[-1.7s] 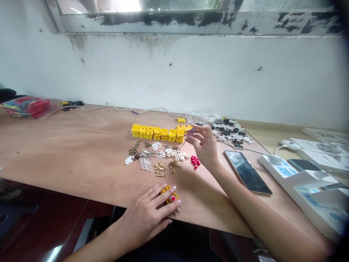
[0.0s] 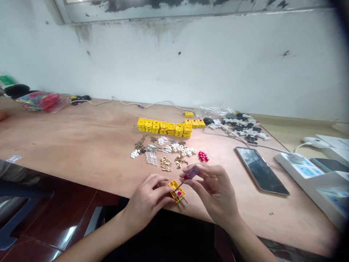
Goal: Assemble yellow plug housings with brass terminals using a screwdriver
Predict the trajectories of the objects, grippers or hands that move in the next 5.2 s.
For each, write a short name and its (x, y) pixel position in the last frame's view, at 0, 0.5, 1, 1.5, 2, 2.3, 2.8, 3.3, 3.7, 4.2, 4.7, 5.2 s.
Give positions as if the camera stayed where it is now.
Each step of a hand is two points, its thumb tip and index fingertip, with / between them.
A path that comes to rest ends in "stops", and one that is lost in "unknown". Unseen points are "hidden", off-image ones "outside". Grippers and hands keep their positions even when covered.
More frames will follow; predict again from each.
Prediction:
purple-handled screwdriver: (185, 179) (185, 183) (186, 186) (185, 185) (186, 185) (186, 189) (185, 189) (188, 190) (186, 192) (190, 190) (188, 188) (192, 190)
yellow plug base with prongs and red button: (177, 191) (177, 192) (177, 191) (177, 192) (176, 192) (177, 191) (176, 195) (178, 200) (178, 200) (177, 196) stops
left hand: (173, 197)/(176, 190) (172, 197)/(177, 190) (173, 198)/(178, 190) (173, 198)/(179, 191) (174, 200)/(179, 191) (172, 198)/(177, 193) (176, 202)/(177, 194) (170, 207)/(179, 204) (172, 206)/(176, 205) (174, 204)/(178, 201) stops
right hand: (190, 180)/(197, 169) (189, 186)/(195, 179) (192, 188)/(196, 183) (188, 188)/(194, 181) (187, 189)/(197, 181) (189, 193)/(197, 190) (186, 196)/(198, 187) (191, 192)/(194, 184) (190, 195)/(191, 185) (188, 195)/(198, 183) (189, 192)/(195, 181) (191, 196)/(208, 188)

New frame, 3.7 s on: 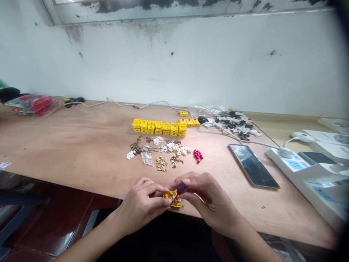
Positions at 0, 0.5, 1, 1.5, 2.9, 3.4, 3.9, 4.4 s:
purple-handled screwdriver: (179, 191) (183, 189) (181, 187) (185, 188) (210, 184) (199, 181) stops
yellow plug base with prongs and red button: (173, 199) (172, 195) (173, 196) (172, 195) (172, 195) (173, 193) stops
left hand: (167, 205)/(171, 204) (169, 203)/(173, 200) (170, 203)/(173, 200) (170, 204)/(173, 199) (169, 204)/(173, 199) (169, 199)/(172, 195) (170, 198)/(173, 195) (170, 196)/(174, 194)
right hand: (183, 193)/(183, 183) (182, 194)/(189, 182) (183, 191)/(187, 179) (185, 194)/(199, 186) (209, 184)/(218, 173) (209, 183)/(196, 181) stops

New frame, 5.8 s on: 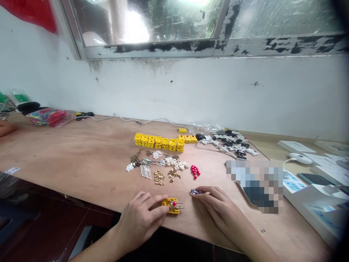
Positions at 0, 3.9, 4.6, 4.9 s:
purple-handled screwdriver: (195, 193) (189, 189) (207, 197) (207, 197)
right hand: (204, 199)/(193, 199) (204, 200)/(193, 197) (192, 211)/(177, 202) (184, 214)/(171, 206)

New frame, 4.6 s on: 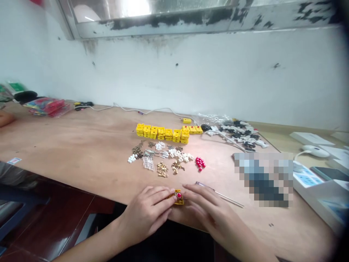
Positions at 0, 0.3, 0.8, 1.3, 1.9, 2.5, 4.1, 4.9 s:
yellow plug base with prongs and red button: (177, 197) (176, 197) (175, 196) (176, 196) (183, 204) (175, 199) stops
yellow plug cover: hidden hidden hidden (148, 130) (186, 202) (176, 194) stops
left hand: (170, 208)/(180, 198) (172, 209)/(181, 200) (158, 158)/(161, 156) (156, 132)/(156, 126) (184, 205)/(185, 204) (178, 202)/(181, 196) (177, 203)/(179, 195) (179, 203)/(177, 195)
right hand: (197, 203)/(182, 194) (189, 206)/(175, 198) (189, 205)/(175, 197) (189, 205)/(175, 195) (192, 205)/(185, 193) (195, 204)/(185, 189) unknown

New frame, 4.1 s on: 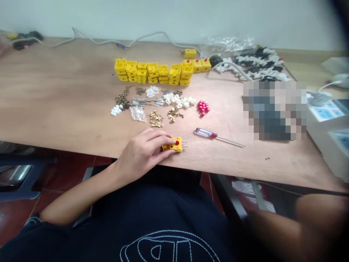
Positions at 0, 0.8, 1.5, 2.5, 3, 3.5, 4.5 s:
purple-handled screwdriver: (216, 137) (216, 137) (216, 137) (215, 134) (212, 16) (177, 52) (194, 90)
left hand: (173, 152)/(175, 144) (176, 151)/(174, 144) (172, 150)/(174, 138) (174, 153)/(177, 137) (180, 153)/(183, 146) (179, 156)/(178, 149) (167, 132)/(169, 128)

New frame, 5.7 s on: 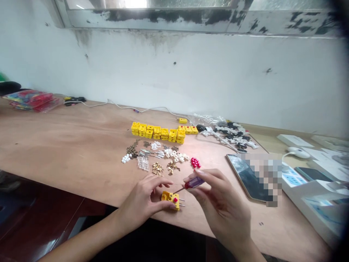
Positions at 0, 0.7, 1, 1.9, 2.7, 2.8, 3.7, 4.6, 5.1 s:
left hand: (176, 206)/(173, 186) (178, 211)/(178, 198) (178, 211)/(179, 199) (177, 211)/(179, 198) (178, 211)/(179, 199) (178, 211)/(178, 199) (178, 210)/(179, 197) (177, 210)/(178, 197) (176, 210)/(176, 200)
right hand: (193, 188)/(195, 172) (191, 186)/(189, 171) (187, 187)/(188, 171) (193, 186)/(198, 179) (191, 183)/(201, 182) (192, 183)/(196, 179) (188, 186)/(195, 184) (189, 185)/(197, 181) (188, 185)/(194, 183)

